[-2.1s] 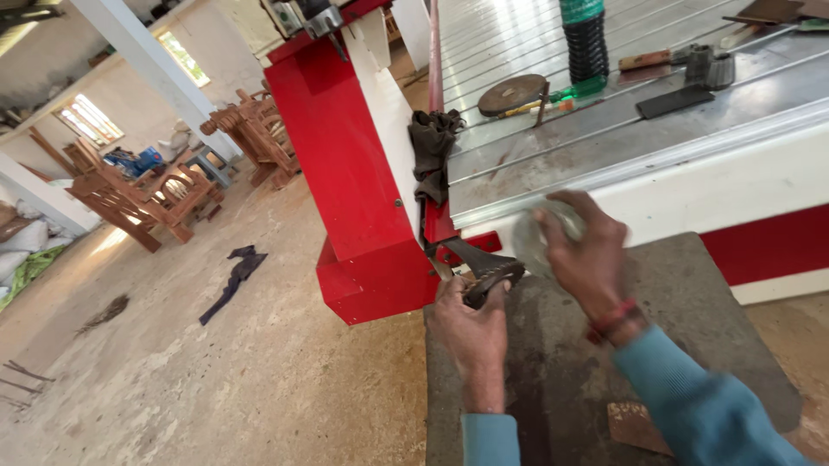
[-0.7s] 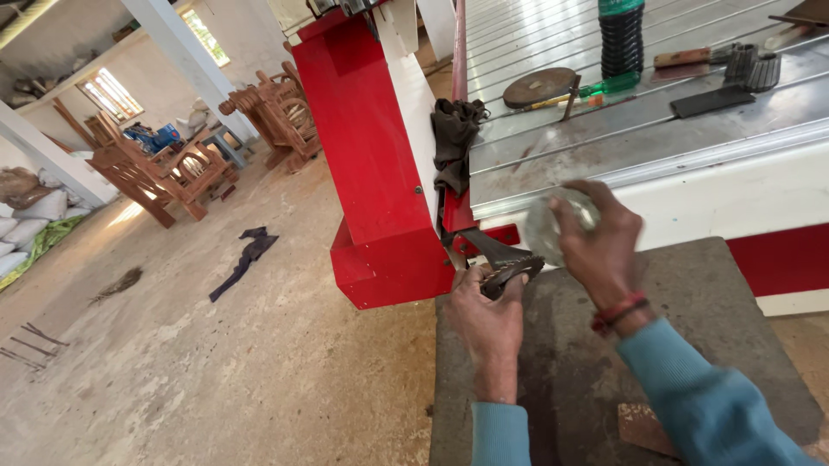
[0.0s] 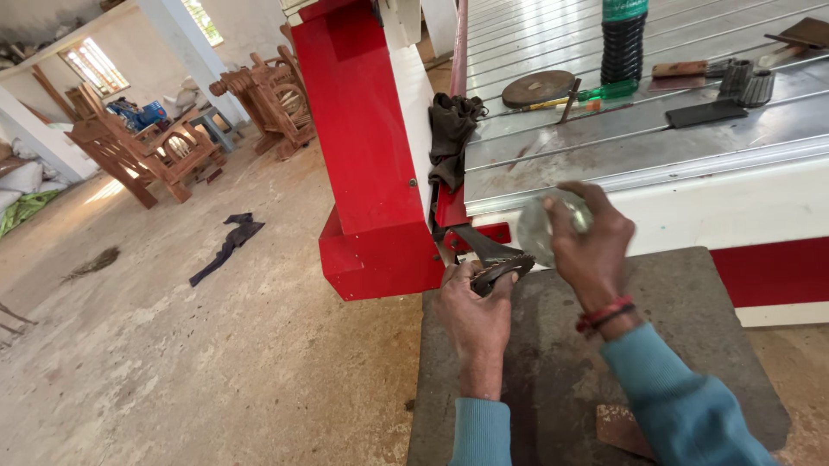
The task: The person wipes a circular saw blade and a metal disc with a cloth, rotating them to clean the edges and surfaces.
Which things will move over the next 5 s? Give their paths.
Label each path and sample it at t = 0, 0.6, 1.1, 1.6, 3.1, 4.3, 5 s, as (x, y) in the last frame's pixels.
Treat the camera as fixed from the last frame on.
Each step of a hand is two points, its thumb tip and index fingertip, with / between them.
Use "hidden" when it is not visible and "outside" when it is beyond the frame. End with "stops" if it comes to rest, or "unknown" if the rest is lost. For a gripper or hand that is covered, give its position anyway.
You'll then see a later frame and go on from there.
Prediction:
shiny metal disc: (554, 227) (551, 227) (556, 234) (554, 235) (545, 227) (537, 224) (585, 278)
right hand: (555, 202)/(567, 189) (545, 201)/(557, 187) (556, 212)/(569, 197) (550, 205)/(559, 190) (545, 203)/(556, 191) (547, 199)/(555, 189) (591, 252)/(588, 243)

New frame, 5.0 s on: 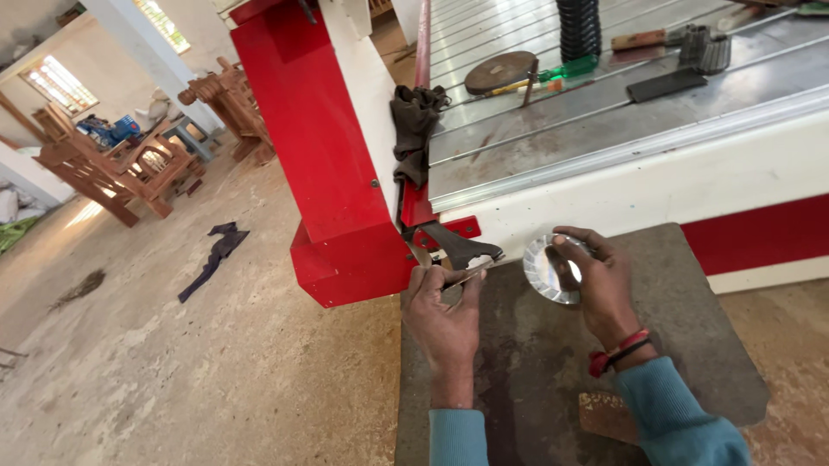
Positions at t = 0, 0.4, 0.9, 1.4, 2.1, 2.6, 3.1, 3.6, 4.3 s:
shiny metal disc: (556, 268) (563, 274) (568, 269) (564, 263) (543, 273) (535, 271) (543, 250) (536, 244) (530, 238)
left hand: (481, 274)/(464, 282) (491, 272)/(470, 282) (492, 274)/(469, 271) (488, 274)/(464, 267) (485, 278)/(463, 268) (482, 269)/(453, 258) (471, 276)/(452, 269) (474, 275)/(456, 270) (475, 278)/(458, 282)
right hand: (559, 242)/(556, 232) (566, 250)/(562, 246) (571, 244)/(563, 238) (559, 239)/(554, 225) (528, 250)/(529, 233) (519, 247)/(521, 233) (529, 235)/(537, 209) (515, 222)/(527, 202) (511, 208)/(526, 192)

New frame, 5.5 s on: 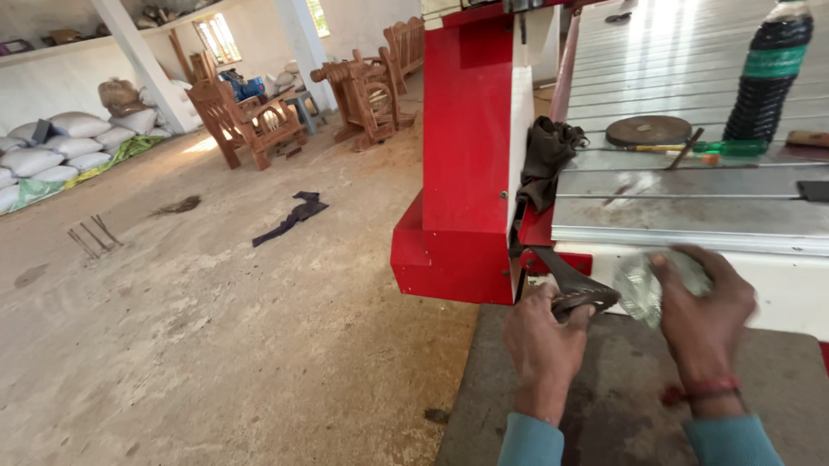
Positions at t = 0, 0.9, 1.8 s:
shiny metal disc: (658, 286) (640, 263) (675, 287)
right hand: (659, 259)/(676, 250) (646, 240)/(662, 230) (682, 258)/(700, 253)

